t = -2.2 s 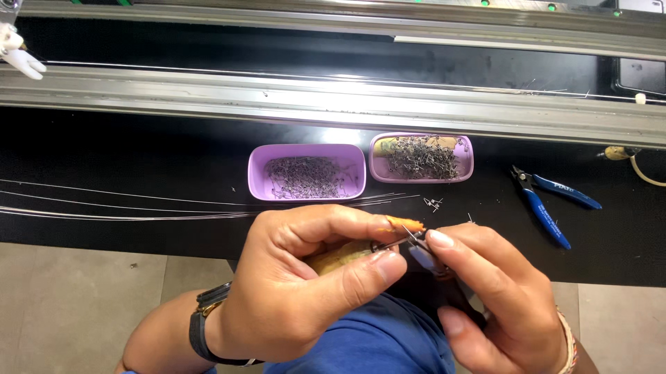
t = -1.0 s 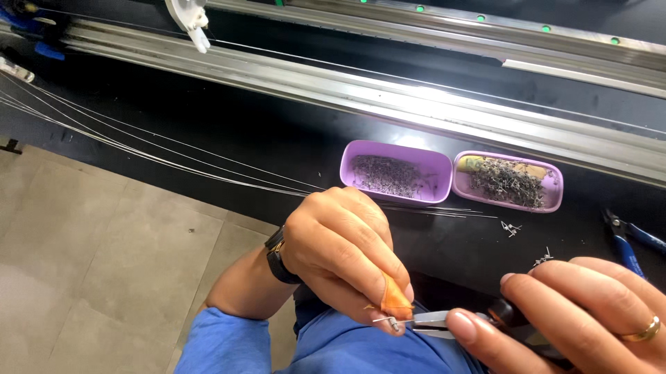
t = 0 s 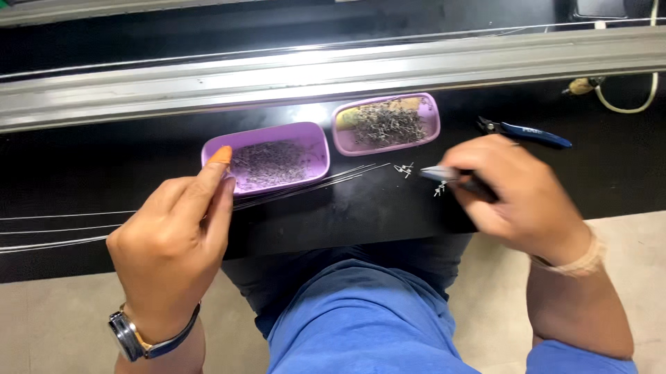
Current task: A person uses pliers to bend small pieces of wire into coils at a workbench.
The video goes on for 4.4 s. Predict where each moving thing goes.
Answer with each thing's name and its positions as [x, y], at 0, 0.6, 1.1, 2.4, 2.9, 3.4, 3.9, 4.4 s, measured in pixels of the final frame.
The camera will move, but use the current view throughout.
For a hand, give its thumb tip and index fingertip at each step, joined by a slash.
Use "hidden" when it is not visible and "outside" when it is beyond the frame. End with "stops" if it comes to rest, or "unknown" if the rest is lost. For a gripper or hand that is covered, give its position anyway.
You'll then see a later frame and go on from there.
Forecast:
black-handled flat pliers: [460, 178] [432, 169] [475, 173] [418, 219] [426, 240] [421, 238] [413, 230] [410, 243]
wooden-handled coiling tool: hidden [281, 223] hidden [301, 227] [291, 237] [290, 241] [311, 215] [289, 240]
small wire piece: hidden hidden [447, 208] [367, 191] [369, 203] [375, 208] [354, 180] [368, 201]
left hand: [225, 174]/[224, 154] [306, 210]/[298, 186] [399, 244]/[403, 231] [354, 229]/[353, 192] [345, 239]/[348, 202] [347, 246]/[348, 212] [348, 227]/[338, 211] [348, 243]/[346, 171]
right hand: [457, 182]/[444, 170] [444, 178]/[422, 163] [459, 203]/[454, 175] [411, 246]/[422, 190] [455, 274]/[401, 208] [432, 270]/[413, 209] [409, 262]/[413, 202] [420, 275]/[404, 210]

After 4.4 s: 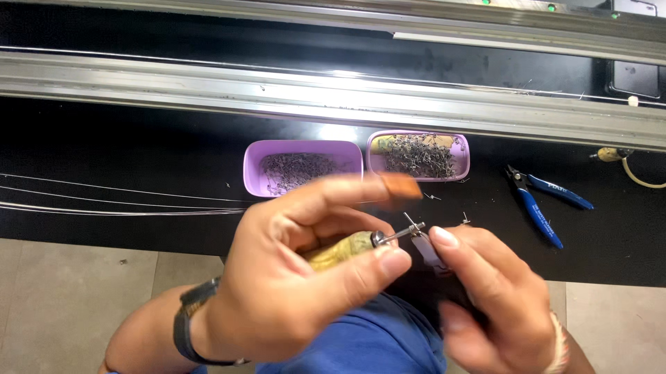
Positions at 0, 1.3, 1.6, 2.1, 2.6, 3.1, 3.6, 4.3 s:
black-handled flat pliers: [442, 272] [473, 302] [421, 326] [402, 323] [563, 250] [453, 207] [499, 216] [481, 216]
wooden-handled coiling tool: [343, 249] [301, 297] hidden hidden hidden hidden hidden [415, 248]
small wire piece: [414, 225] [338, 310] [297, 358] [312, 349] hidden hidden hidden hidden
small wire piece: [432, 196] [432, 196] [432, 196] [432, 196] [432, 196] [442, 215] [458, 241] hidden
left hand: [402, 262]/[406, 195] [360, 324]/[339, 293] [308, 347]/[299, 317] [299, 365]/[306, 337] [300, 227]/[276, 240] [319, 196]/[322, 175] [414, 268]/[420, 252] [428, 260]/[456, 246]
right hand: [447, 305]/[442, 240] [467, 322]/[453, 283] [401, 322]/[387, 335] [373, 316]/[370, 316] [534, 243]/[530, 214] [455, 209]/[443, 197] [475, 241]/[475, 211] [463, 242]/[451, 210]

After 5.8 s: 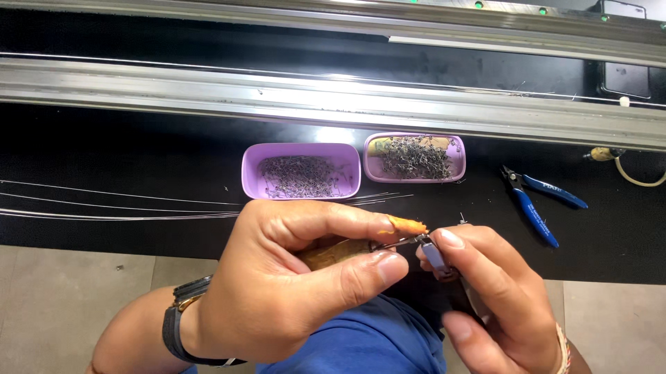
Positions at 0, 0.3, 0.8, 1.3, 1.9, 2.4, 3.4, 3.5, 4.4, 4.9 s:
black-handled flat pliers: [445, 274] [450, 277] [442, 270] [456, 288] [442, 283] [483, 292] [410, 324] [412, 310] [414, 246] [508, 185]
wooden-handled coiling tool: [338, 251] [340, 258] [364, 251] [337, 256] [338, 256] [315, 267] hidden hidden [314, 220] hidden
small wire piece: [423, 239] [426, 242] [411, 215] [419, 241] [408, 244] [378, 256] [325, 341] [334, 326] [378, 202] [302, 167]
left hand: [394, 270]/[400, 240] [395, 280]/[401, 242] [387, 275]/[409, 245] [391, 276]/[404, 240] [400, 273]/[395, 247] [378, 291]/[364, 252] [308, 356]/[318, 329] [311, 344]/[325, 314] [365, 227]/[376, 202] [293, 183]/[301, 157]
right hand: [453, 317]/[443, 238] [458, 310]/[452, 243] [427, 290]/[455, 240] [471, 325]/[435, 250] [446, 318]/[437, 252] [480, 329]/[476, 253] [394, 305]/[361, 328] [418, 327]/[375, 309] [419, 277]/[408, 213] [504, 199]/[498, 172]

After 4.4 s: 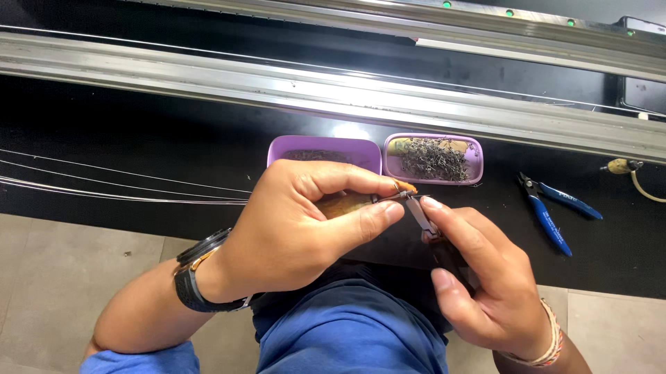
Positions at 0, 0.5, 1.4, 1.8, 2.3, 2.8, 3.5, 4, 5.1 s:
black-handled flat pliers: [435, 239] [526, 190] [548, 227] [556, 219] [543, 238] [535, 225] [495, 247] [460, 239] [478, 261]
wooden-handled coiling tool: [346, 205] hidden hidden hidden hidden hidden [384, 215] [380, 218] [398, 233]
small wire piece: [404, 194] [331, 159] [339, 170] [343, 175] hidden hidden hidden hidden hidden
small wire piece: hidden hidden [489, 233] [499, 223] hidden hidden [448, 206] [445, 205] [442, 214]
left hand: [395, 213]/[407, 191] [320, 173]/[329, 148] [467, 249]/[478, 234] [337, 193]/[340, 164] [452, 258]/[474, 251] [453, 249]/[484, 237] [431, 228]/[446, 195] [431, 233]/[440, 203] [436, 226]/[443, 203]
right hand: [438, 270]/[431, 207] [521, 204]/[517, 177] [500, 234]/[519, 224] [509, 224]/[534, 212] [492, 243]/[514, 233] [487, 243]/[507, 223] [490, 281]/[480, 201] [441, 261]/[471, 216] [468, 303]/[484, 226]

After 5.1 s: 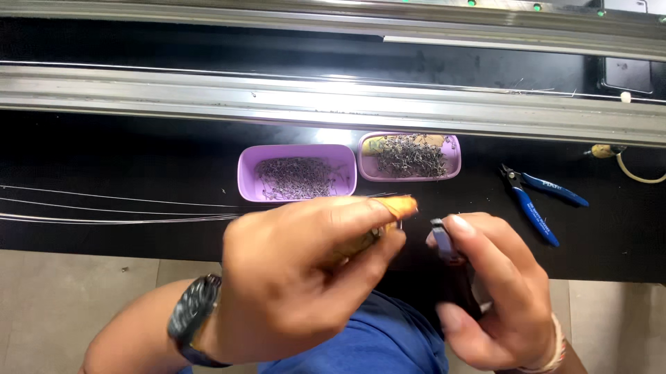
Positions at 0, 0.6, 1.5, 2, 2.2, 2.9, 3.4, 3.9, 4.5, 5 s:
black-handled flat pliers: [453, 262] [432, 257] [432, 278] [479, 303] [458, 317] [394, 343] [537, 243] [469, 239] [468, 223] [452, 225]
wooden-handled coiling tool: [356, 245] [345, 246] [330, 246] [305, 283] hidden hidden hidden [307, 225] [369, 254] hidden
small wire piece: [401, 221] hidden hidden [363, 290] [317, 346] [302, 368] hidden hidden hidden hidden
left hand: [396, 235]/[399, 210] [369, 257]/[403, 219] [390, 255]/[393, 237] [372, 312]/[365, 274] [322, 354]/[324, 325] outside/[303, 350] [281, 192]/[286, 184] [323, 213]/[323, 194] [385, 249]/[389, 227] [387, 257]/[391, 232]
right hand: [446, 306]/[456, 225] [417, 277]/[441, 226] [441, 317]/[428, 248] [482, 336]/[468, 268] [463, 325]/[435, 308] [381, 324]/[343, 340] [524, 239]/[521, 224] [475, 242]/[456, 231] [467, 228]/[459, 213] [463, 234]/[446, 217]

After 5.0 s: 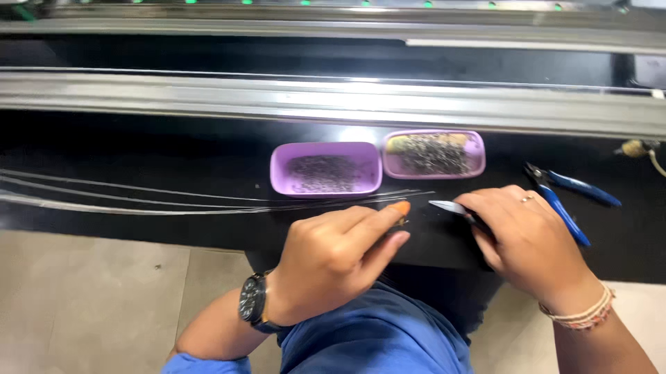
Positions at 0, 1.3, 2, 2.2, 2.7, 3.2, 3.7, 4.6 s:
black-handled flat pliers: [466, 213] [504, 203] [478, 235] [465, 232] [467, 245] [463, 252] [456, 244] [453, 254]
wooden-handled coiling tool: hidden [426, 230] [372, 208] [370, 205] [366, 213] [365, 221] [391, 208] [357, 219]
small wire piece: hidden hidden [435, 195] [434, 190] [435, 202] [436, 214] [424, 189] [420, 209]
left hand: [400, 231]/[403, 208] [442, 241]/[468, 226] [417, 219]/[425, 188] [416, 215]/[425, 186] [413, 223]/[422, 196] [413, 232]/[417, 211] [400, 229]/[424, 208] [403, 228]/[410, 204]
right hand: [477, 221]/[460, 205] [482, 230]/[483, 202] [475, 268]/[468, 195] [456, 262]/[476, 203] [492, 277]/[457, 213] [471, 284]/[462, 224] [445, 274]/[462, 219] [457, 291]/[452, 223]

